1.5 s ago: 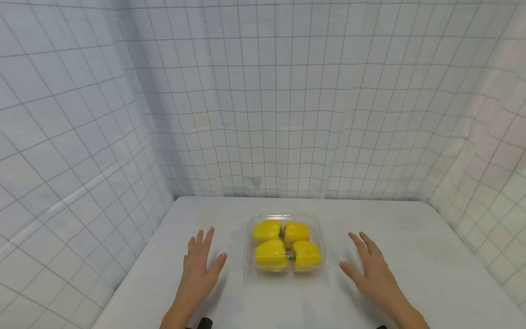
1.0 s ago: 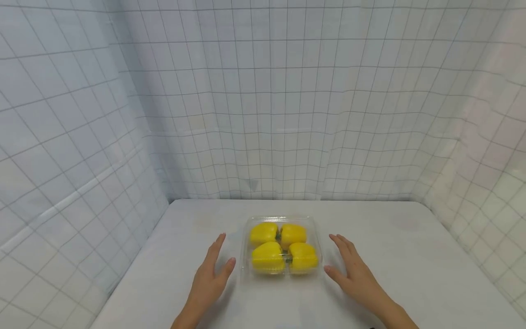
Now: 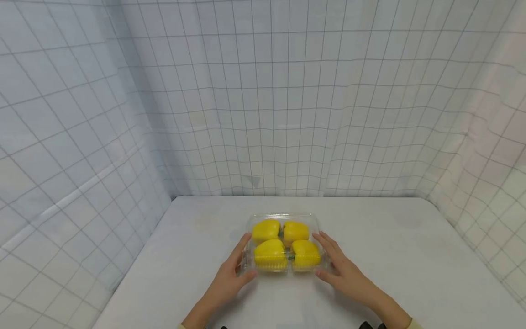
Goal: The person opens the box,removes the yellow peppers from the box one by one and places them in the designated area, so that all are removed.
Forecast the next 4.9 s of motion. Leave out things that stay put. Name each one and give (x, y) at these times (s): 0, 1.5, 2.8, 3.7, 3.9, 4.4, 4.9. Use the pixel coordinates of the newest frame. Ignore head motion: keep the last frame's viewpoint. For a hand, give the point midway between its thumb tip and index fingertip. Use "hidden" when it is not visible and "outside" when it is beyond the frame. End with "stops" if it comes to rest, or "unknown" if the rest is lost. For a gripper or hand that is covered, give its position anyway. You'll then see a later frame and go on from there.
left hand: (245, 251) (242, 249) (242, 249) (243, 257) (242, 257) (242, 240) (241, 227)
right hand: (306, 251) (309, 251) (306, 254) (311, 262) (313, 259) (316, 242) (317, 224)

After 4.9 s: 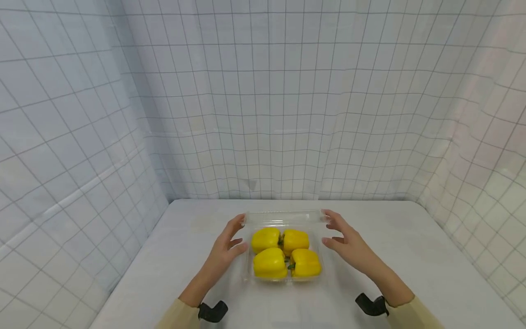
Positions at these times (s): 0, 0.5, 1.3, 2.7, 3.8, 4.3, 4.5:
left hand: (239, 227) (238, 218) (241, 222) (243, 227) (241, 227) (244, 240) (245, 244)
right hand: (313, 224) (312, 215) (308, 215) (306, 225) (307, 223) (301, 233) (296, 241)

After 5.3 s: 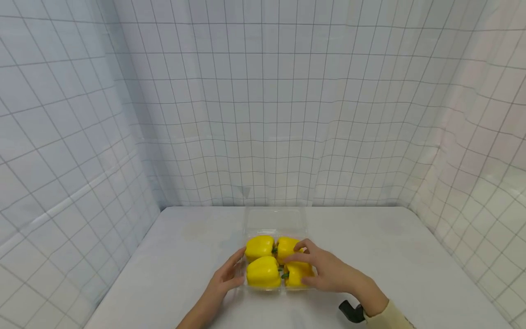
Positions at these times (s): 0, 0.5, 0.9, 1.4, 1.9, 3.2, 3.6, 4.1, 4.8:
yellow bell pepper: (299, 274) (300, 274) (300, 274) (300, 276) (298, 277) (294, 271) (294, 270) (295, 266) (296, 255)
right hand: (284, 270) (285, 272) (286, 273) (292, 273) (285, 274) (282, 274) (281, 269) (283, 265) (289, 256)

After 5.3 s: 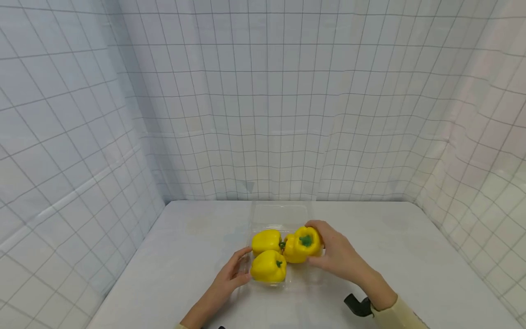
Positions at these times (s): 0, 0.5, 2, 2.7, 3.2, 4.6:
yellow bell pepper: (307, 242) (316, 236) (332, 235) stops
right hand: (298, 243) (305, 236) (322, 233) (324, 237) (326, 231) (316, 225)

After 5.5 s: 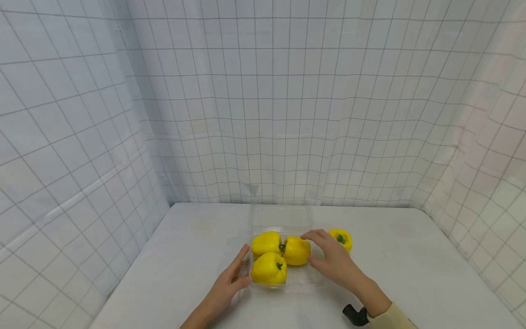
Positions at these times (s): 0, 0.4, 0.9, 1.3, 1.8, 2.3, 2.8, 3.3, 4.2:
yellow bell pepper: (297, 251) (297, 251) (294, 250) (294, 251) (294, 252) (296, 252) (298, 251) (300, 248) (310, 250)
right hand: (296, 248) (292, 254) (287, 250) (280, 249) (280, 251) (282, 251) (285, 249) (286, 247) (298, 250)

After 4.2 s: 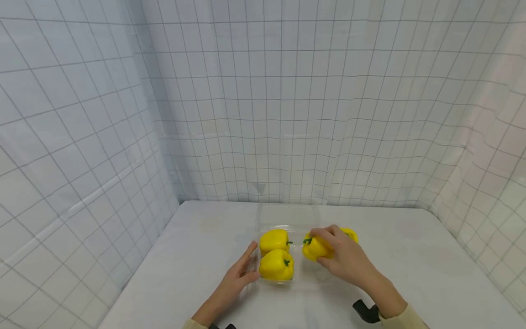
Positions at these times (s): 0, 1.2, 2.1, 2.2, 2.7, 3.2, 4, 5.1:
yellow bell pepper: (317, 248) (343, 252) (350, 263) stops
right hand: (305, 247) (334, 254) (344, 266) (344, 266) (345, 267) (342, 267) (345, 266) (329, 245)

